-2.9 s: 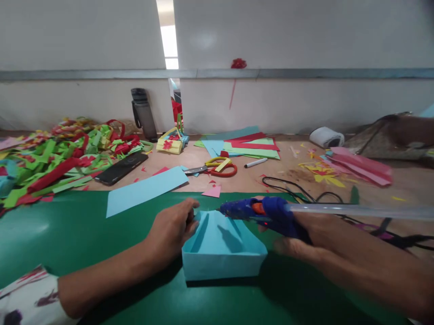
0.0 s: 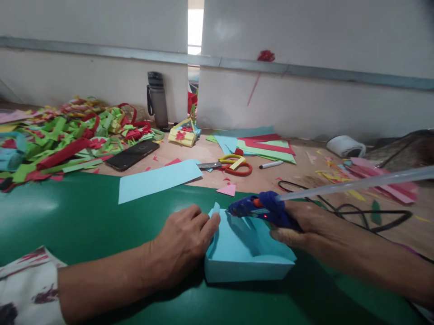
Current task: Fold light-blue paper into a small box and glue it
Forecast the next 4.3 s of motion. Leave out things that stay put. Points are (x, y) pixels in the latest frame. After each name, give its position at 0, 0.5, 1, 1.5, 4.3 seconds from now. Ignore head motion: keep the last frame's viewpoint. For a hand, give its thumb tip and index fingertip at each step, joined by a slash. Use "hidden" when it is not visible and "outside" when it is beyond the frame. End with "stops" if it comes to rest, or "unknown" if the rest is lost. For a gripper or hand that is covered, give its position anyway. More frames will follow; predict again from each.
blue hot glue gun: (267, 209) (270, 212) (283, 208) (297, 203) hidden
left hand: (210, 232)/(219, 221) (210, 232)/(219, 219) (208, 237)/(208, 239) (209, 246)/(216, 239) (196, 280)/(210, 268)

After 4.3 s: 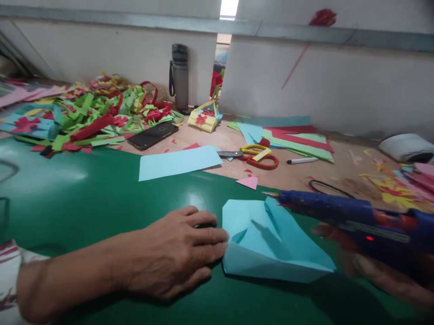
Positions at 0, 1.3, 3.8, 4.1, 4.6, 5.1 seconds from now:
light-blue folded paper box: (269, 244) (266, 244) (265, 241) (263, 243) (261, 241) (247, 251)
blue hot glue gun: hidden hidden (368, 210) (324, 213) (328, 227) (328, 227)
left hand: (212, 270)/(227, 261) (230, 235)/(238, 224) (225, 232)/(244, 225) (227, 227)/(244, 227) (229, 227)/(234, 223) (232, 223)/(228, 224)

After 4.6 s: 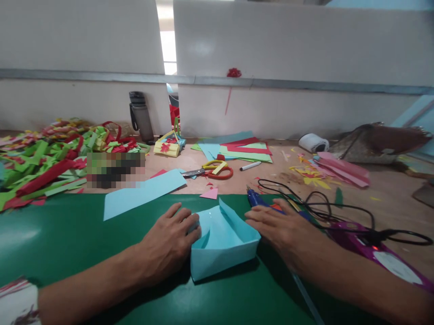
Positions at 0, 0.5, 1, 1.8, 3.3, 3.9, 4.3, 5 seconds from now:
light-blue folded paper box: (222, 241) (213, 254) (207, 258) (207, 259) (207, 256) (206, 256) (207, 256) (204, 265)
left hand: (196, 238)/(201, 233) (196, 232)/(195, 235) (197, 233)/(205, 219) (197, 235)/(200, 237) (195, 248)/(204, 232) (194, 241)/(200, 224) (188, 237)/(194, 224) (187, 244)/(186, 245)
right hand: (276, 237)/(245, 226) (248, 248)/(230, 237) (246, 256)/(224, 239) (225, 250)/(211, 240) (220, 240)/(213, 240) (219, 236)/(203, 226) (222, 236)/(207, 224) (239, 263)/(247, 261)

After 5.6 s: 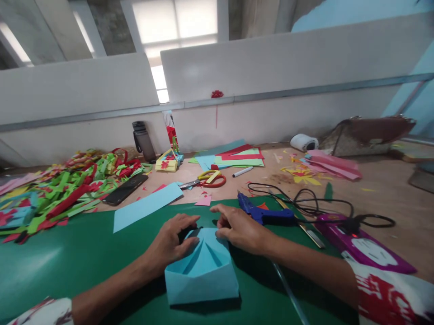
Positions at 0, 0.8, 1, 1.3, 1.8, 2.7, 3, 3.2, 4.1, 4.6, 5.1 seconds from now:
light-blue folded paper box: (202, 269) (207, 207) (209, 203) (214, 206) (211, 210) (214, 209) (212, 209) (213, 208) (212, 203) (209, 207) (214, 217)
left hand: (197, 238)/(202, 219) (200, 205)/(210, 207) (204, 204)/(214, 207) (209, 208)/(220, 215) (209, 222)/(205, 234) (202, 231)/(206, 242) (205, 229)/(205, 240) (205, 230)/(205, 239) (201, 225)/(203, 222) (198, 222)/(200, 233) (198, 230)/(199, 241)
right hand: (220, 233)/(209, 214) (221, 212)/(217, 202) (212, 238)/(210, 230) (217, 236)/(215, 241) (212, 242)/(209, 247) (207, 239)/(210, 248) (207, 240)/(209, 246) (206, 237)/(208, 246) (207, 232)/(199, 236) (212, 220)/(215, 234) (222, 216)/(209, 226)

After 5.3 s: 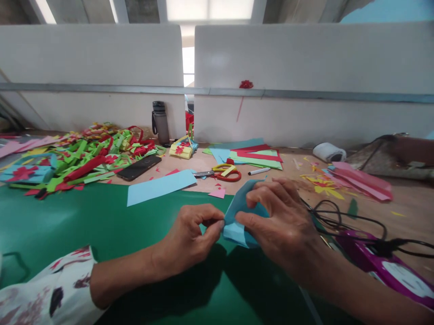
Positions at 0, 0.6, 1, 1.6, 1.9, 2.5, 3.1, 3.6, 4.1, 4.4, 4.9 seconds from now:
light-blue folded paper box: (243, 215) (247, 222) (244, 220) (244, 219) (243, 220) (237, 209) (235, 210) (230, 207) stops
left hand: (222, 223)/(229, 231) (230, 228)/(234, 212) (232, 234)/(235, 222) (232, 235)/(235, 231) (232, 235)/(232, 233) (228, 230)/(228, 223) (221, 223)/(226, 222) (222, 228)/(230, 229) (224, 231)/(225, 238) (224, 228)/(220, 222) (225, 229)/(223, 234)
right hand: (254, 210)/(241, 223) (252, 208)/(244, 220) (248, 212)/(239, 224) (247, 216)/(237, 230) (244, 221)/(234, 233) (237, 226)/(228, 228) (234, 232)/(227, 227) (233, 228)/(230, 232) (236, 229)/(233, 240) (236, 222)/(233, 230) (234, 225)/(227, 226)

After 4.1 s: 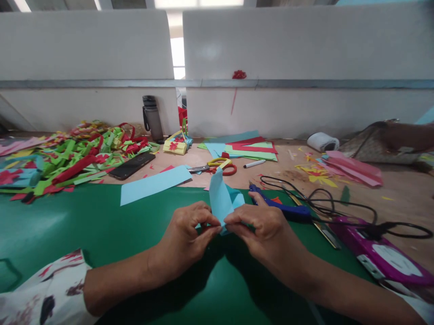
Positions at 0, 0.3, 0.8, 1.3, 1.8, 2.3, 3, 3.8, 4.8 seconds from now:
light-blue folded paper box: (224, 200) (227, 196) (226, 198) (227, 193) (229, 192) (230, 193) (230, 199) (233, 200) (235, 206)
left hand: (219, 225)/(220, 232) (219, 222)/(215, 216) (221, 223)/(218, 228) (214, 223)/(216, 229) (210, 226)/(217, 230) (212, 227)/(219, 233) (207, 225)/(214, 228) (208, 226)/(216, 231) (207, 236)/(217, 238)
right hand: (231, 222)/(229, 233) (231, 215)/(228, 224) (229, 218)/(222, 220) (228, 225)/(221, 225) (229, 222)/(218, 225) (240, 217)/(231, 229) (226, 227)/(227, 225) (232, 226)/(224, 228) (233, 231)/(224, 233)

